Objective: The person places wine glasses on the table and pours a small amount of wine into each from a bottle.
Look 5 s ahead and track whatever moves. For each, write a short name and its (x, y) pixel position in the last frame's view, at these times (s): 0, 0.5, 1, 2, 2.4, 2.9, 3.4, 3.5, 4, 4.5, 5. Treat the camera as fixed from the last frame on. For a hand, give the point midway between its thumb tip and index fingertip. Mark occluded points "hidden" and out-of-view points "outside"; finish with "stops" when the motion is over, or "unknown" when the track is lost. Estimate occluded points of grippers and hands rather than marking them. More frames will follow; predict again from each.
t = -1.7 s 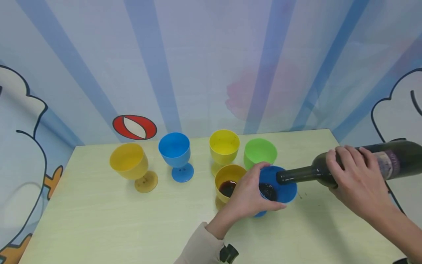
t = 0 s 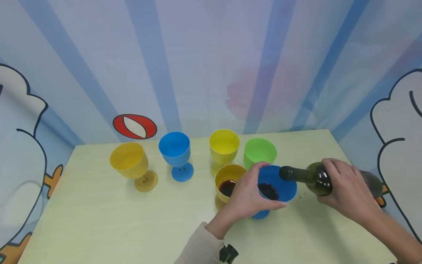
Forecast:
dark green wine bottle: (335, 180) (331, 171) (324, 168) (335, 170) stops
blue plastic goblet: (274, 191) (274, 191) (275, 192) (282, 185) (296, 179) (297, 175) (295, 181) stops
right hand: (312, 175) (319, 165) (317, 159) (329, 160) stops

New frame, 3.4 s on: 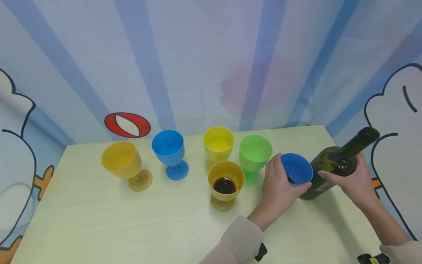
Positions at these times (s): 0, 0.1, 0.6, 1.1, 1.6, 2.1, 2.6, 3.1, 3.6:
green plastic goblet: (254, 158) (254, 158) (254, 158) (254, 158) (254, 158) (264, 153) (264, 154) (265, 151) hidden
left hand: (288, 165) (289, 165) (285, 159) (262, 148) (258, 146) (256, 145) (256, 145) (259, 141) unknown

